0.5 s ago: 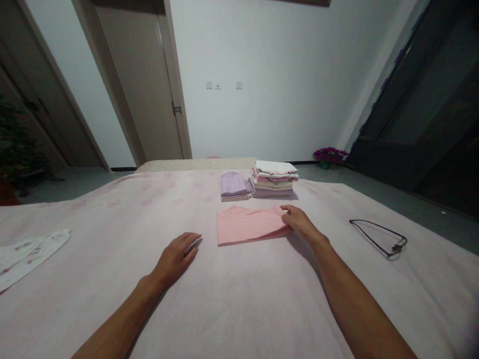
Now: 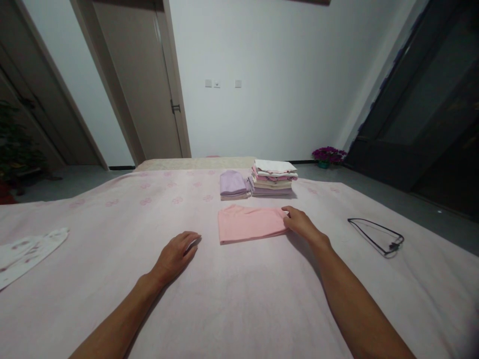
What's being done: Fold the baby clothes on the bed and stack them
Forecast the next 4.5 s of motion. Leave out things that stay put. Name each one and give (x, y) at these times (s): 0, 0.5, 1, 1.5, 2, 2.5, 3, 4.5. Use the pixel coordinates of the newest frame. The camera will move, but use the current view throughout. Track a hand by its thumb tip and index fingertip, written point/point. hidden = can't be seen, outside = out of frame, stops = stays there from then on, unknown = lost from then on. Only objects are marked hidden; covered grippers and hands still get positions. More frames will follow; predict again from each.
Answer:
pink baby pants: (252, 223) (252, 223) (253, 223) (236, 222) (221, 231) (218, 231) stops
left hand: (195, 246)/(202, 238) (197, 237)/(198, 236) (223, 220)/(218, 224) (202, 213)/(199, 216) (193, 227)/(195, 219) (208, 237)/(206, 222) unknown
right hand: (287, 219)/(282, 209) (282, 217)/(287, 209) (279, 218)/(285, 220) (265, 213)/(267, 216) (250, 220)/(255, 220) (234, 240)/(231, 223) (242, 233)/(238, 220) (244, 231)/(242, 218)

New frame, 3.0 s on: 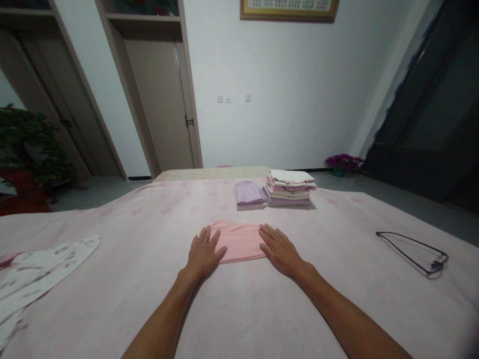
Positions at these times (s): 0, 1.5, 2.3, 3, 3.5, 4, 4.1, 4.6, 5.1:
pink baby pants: (239, 243) (239, 243) (239, 243) (239, 243) (236, 242) (235, 242) (235, 242) (261, 239) (261, 238)
right hand: (263, 245)/(258, 232) (264, 243)/(261, 230) (263, 243)/(261, 231) (264, 243)/(260, 231) (264, 243)/(261, 231) (267, 243)/(261, 235) (267, 244)/(261, 240) (275, 235)/(269, 228) (278, 230)/(272, 224)

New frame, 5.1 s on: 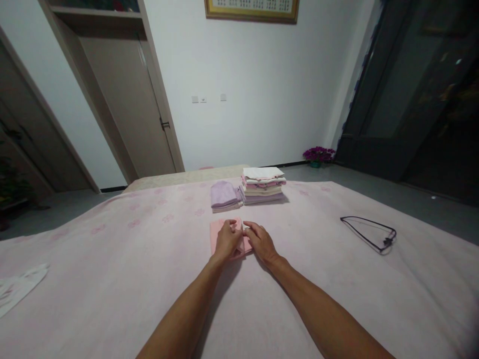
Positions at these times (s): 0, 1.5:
left hand: (240, 229)/(236, 222) (241, 255)/(235, 234)
right hand: (248, 229)/(243, 223) (244, 238)/(240, 227)

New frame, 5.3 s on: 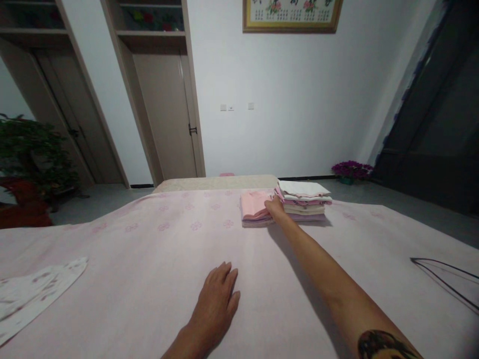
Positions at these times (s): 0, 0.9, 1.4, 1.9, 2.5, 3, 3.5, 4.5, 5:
white printed baby pants: (33, 290) (33, 290) (33, 290) (33, 290) (33, 290) (33, 290) outside (196, 315) (243, 306)
left hand: (235, 292)/(237, 271) (234, 292)/(237, 272) (234, 293)/(237, 272) (235, 292)/(238, 272) (233, 292)/(236, 273) (110, 273)/(113, 261) (53, 274)/(50, 283) (155, 281)/(159, 271) (158, 291)/(155, 277)

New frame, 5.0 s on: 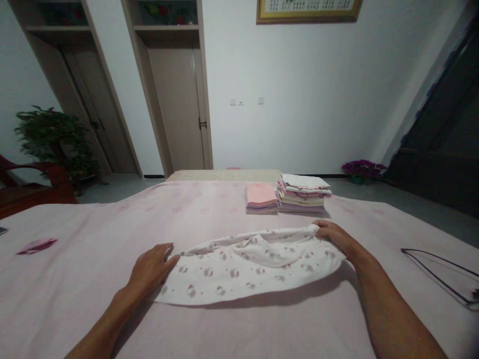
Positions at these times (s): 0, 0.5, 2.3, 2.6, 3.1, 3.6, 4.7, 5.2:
white printed baby pants: (243, 269) (245, 272) (244, 267) (246, 265) (248, 262) (250, 260) (251, 263) (255, 270)
left hand: (176, 255)/(172, 246) (184, 250)/(182, 257) unknown
right hand: (317, 237)/(311, 234) (299, 236)/(303, 241) (303, 230)/(301, 221) (301, 228)/(300, 217) (308, 228)/(309, 218) (311, 224)/(313, 215) unknown

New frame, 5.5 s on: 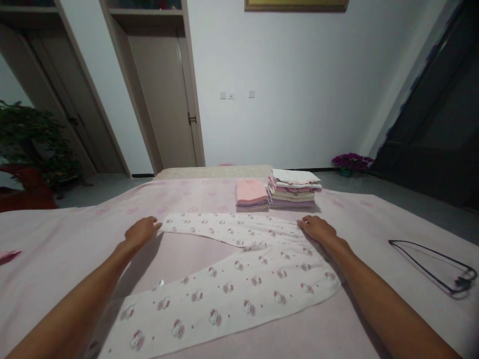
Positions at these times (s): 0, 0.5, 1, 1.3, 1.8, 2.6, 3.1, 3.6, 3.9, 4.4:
white printed baby pants: (243, 271) (248, 263) (247, 267) (247, 267) (249, 276) (243, 281) (242, 284) (243, 283) (249, 276) (249, 276)
left hand: (163, 226)/(157, 228) (171, 211)/(166, 213) (199, 219)/(201, 217) (245, 253)/(250, 241) (237, 266)/(241, 260) (146, 293)/(133, 301) unknown
right hand: (299, 223)/(302, 225) (298, 219)/(302, 220) (282, 228)/(282, 217) (269, 247)/(269, 233) (271, 250)/(270, 236) (295, 306)/(292, 313) (283, 317)/(284, 327) (284, 317)/(277, 323) (281, 281)/(274, 255) (299, 270)/(296, 249)

